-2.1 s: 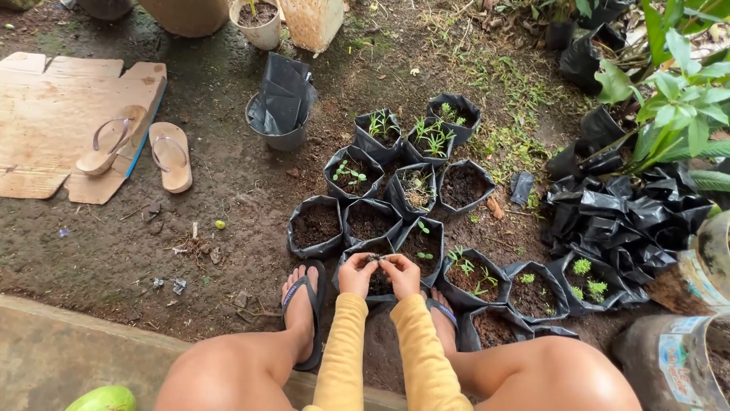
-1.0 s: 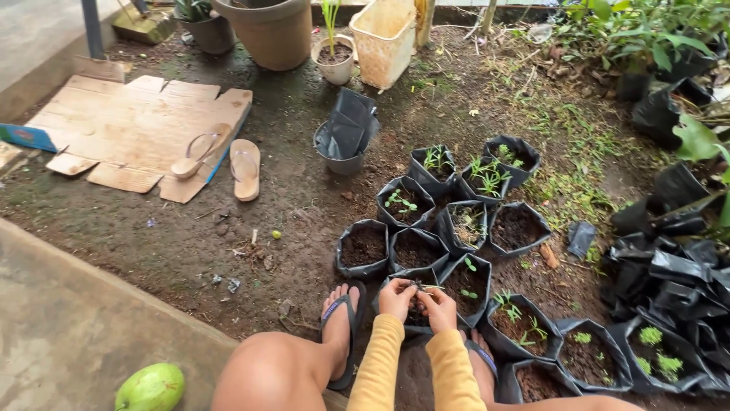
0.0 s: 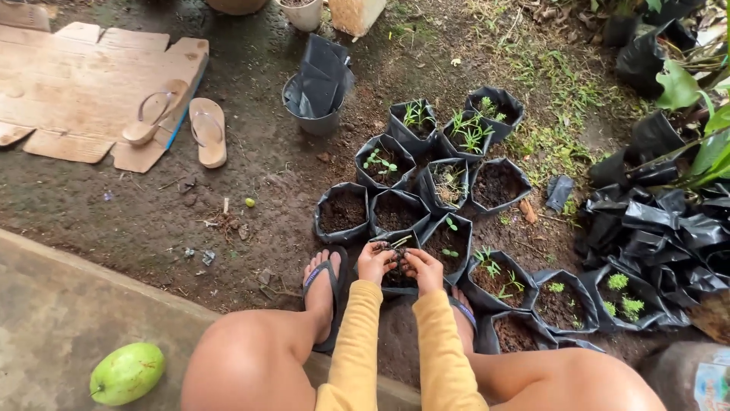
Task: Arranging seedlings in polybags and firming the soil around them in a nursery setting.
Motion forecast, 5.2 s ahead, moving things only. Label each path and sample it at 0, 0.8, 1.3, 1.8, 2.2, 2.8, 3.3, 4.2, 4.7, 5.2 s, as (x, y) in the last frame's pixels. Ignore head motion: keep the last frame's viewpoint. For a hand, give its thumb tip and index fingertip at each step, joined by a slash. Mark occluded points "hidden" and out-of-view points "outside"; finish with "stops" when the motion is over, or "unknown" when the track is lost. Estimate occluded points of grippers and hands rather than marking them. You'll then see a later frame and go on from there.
seedling clump with soil and roots: (396, 248) (395, 252) (375, 243) (385, 246) (386, 247) (384, 245) (391, 245) (395, 249) stops
left hand: (391, 249)/(384, 243) (399, 252)/(387, 246) (381, 244)/(373, 240) (380, 245)/(377, 241) (391, 248)/(380, 239) (389, 246)/(377, 237) (377, 239)/(383, 234) (381, 243)/(384, 244) (399, 250)/(393, 251) (399, 251)/(395, 244)

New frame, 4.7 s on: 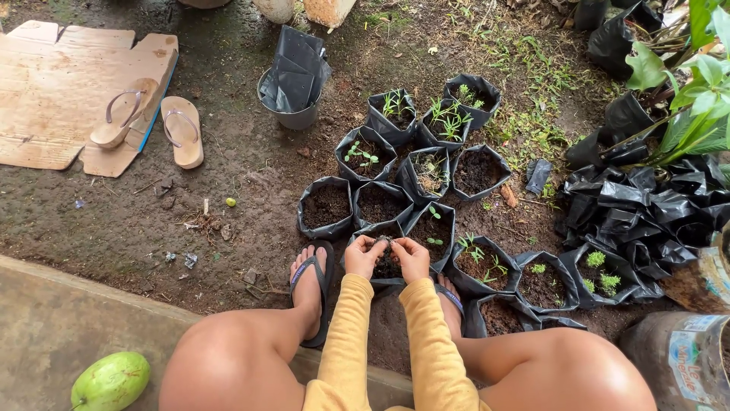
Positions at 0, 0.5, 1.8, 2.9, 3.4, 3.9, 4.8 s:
seedling clump with soil and roots: (383, 242) (381, 242) (367, 249) hidden hidden hidden hidden
left hand: (384, 242)/(378, 244) (384, 243)/(379, 237) (370, 247)/(369, 240) (352, 224)/(363, 225) (399, 222)/(392, 218) (389, 285)/(380, 275) (385, 257)/(386, 253)
right hand: (393, 242)/(392, 243) (387, 249)/(388, 244) (433, 186)/(434, 189) (395, 270)/(389, 254) (440, 288)/(438, 275) (442, 269)/(438, 253) (396, 245)/(396, 243)

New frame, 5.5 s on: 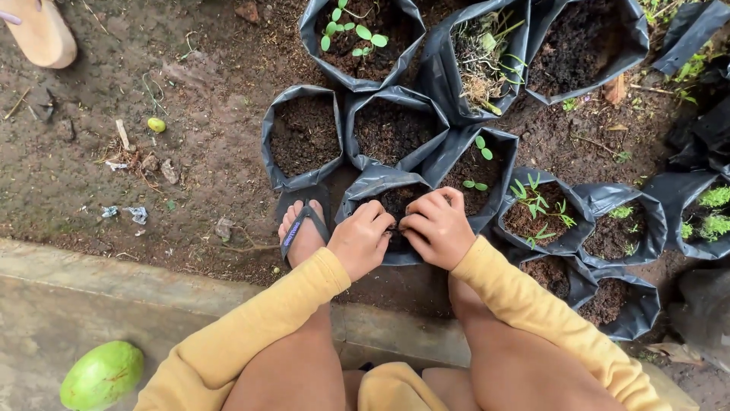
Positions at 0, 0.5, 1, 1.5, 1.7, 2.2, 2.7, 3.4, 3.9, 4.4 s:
left hand: (388, 233)/(389, 227) (394, 230)/(397, 223) (392, 233)/(398, 225) (385, 228)/(389, 220) (380, 221)/(387, 211) (372, 251)/(393, 235) (400, 233)/(413, 203) (375, 242)/(398, 229) (366, 224)/(369, 200) (376, 213)/(375, 221)
right hand: (403, 225)/(405, 225) (428, 216)/(425, 215) (515, 107)/(507, 84) (512, 96)/(496, 83) (516, 117)/(508, 100) (423, 245)/(414, 244) (445, 236)/(437, 241) (417, 244)/(400, 211) (414, 253)/(407, 222) (427, 233)/(414, 228)

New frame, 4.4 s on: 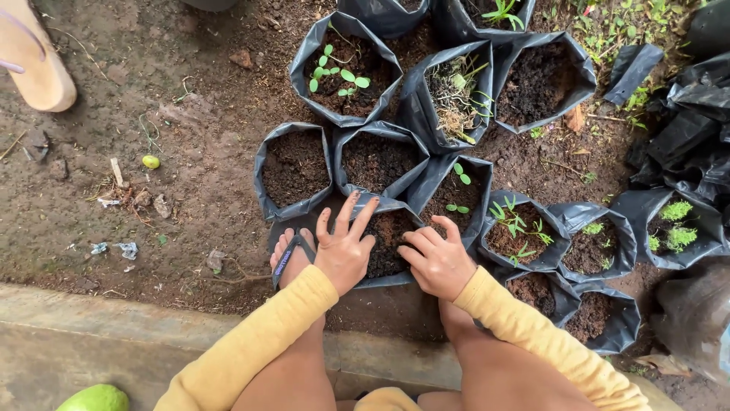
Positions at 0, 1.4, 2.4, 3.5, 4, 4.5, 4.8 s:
left hand: (365, 236)/(364, 244) (392, 249)/(399, 241) (372, 243)/(379, 234) (353, 238)/(365, 235) (344, 259)/(350, 260) (353, 252)/(356, 243) (334, 239)/(347, 225)
right hand: (414, 253)/(402, 249) (404, 243)/(402, 249) (471, 95)/(474, 99) (388, 270)/(378, 255) (392, 265)/(400, 256) (389, 265)/(384, 255) (395, 275)/(392, 267)

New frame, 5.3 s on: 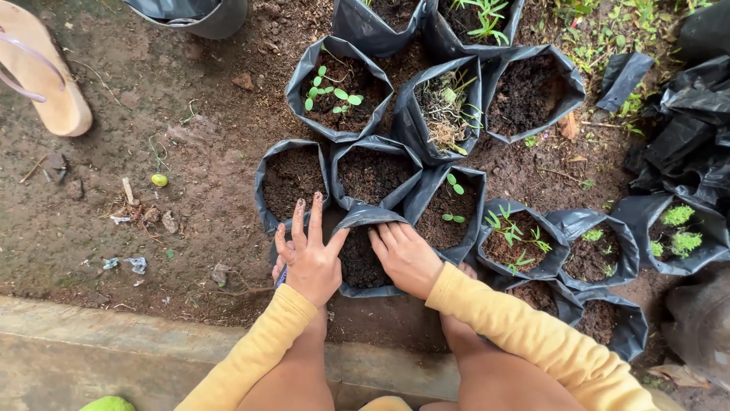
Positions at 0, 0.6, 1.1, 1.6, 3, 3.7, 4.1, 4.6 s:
left hand: (327, 246)/(345, 226) (339, 254)/(353, 240) (370, 265)/(365, 256) (354, 266)/(371, 249) (451, 280)/(461, 215) (371, 148)/(427, 153) (460, 252)/(457, 156) (436, 166)/(422, 129)
right hand: (383, 246)/(368, 224) (394, 276)/(381, 255) (382, 274)/(398, 275) (393, 276)/(393, 271) (460, 214)/(429, 196) outside/(689, 186) (457, 159)/(400, 137) (465, 151)/(467, 133)

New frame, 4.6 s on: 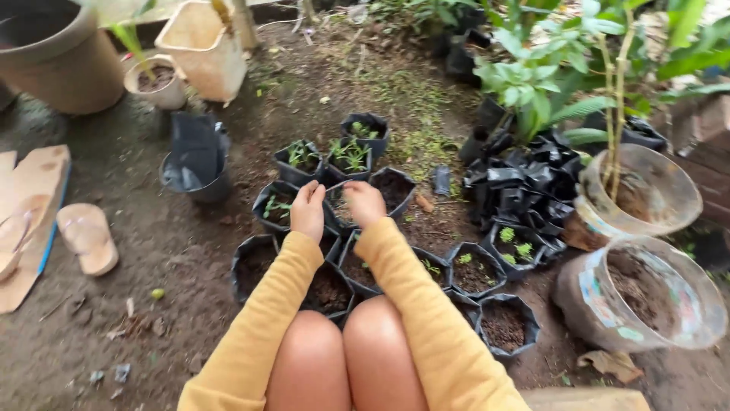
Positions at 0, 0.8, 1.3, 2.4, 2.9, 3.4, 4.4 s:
black polybag of dark soil: (326, 292) (326, 292) (326, 292) (322, 290) (323, 289) (326, 303) (343, 376)
left hand: (324, 185)/(319, 180) (291, 240)/(279, 229) (313, 236)/(305, 247) (308, 312)/(313, 319) (305, 306)/(314, 320) (315, 319)/(320, 339) (310, 350)/(301, 355)
right hand: (344, 190)/(344, 185) (475, 183)/(462, 171) (384, 245)/(381, 236) (398, 275)/(397, 264) (361, 278)/(373, 271) (360, 311)/(364, 314) (361, 338)/(370, 344)

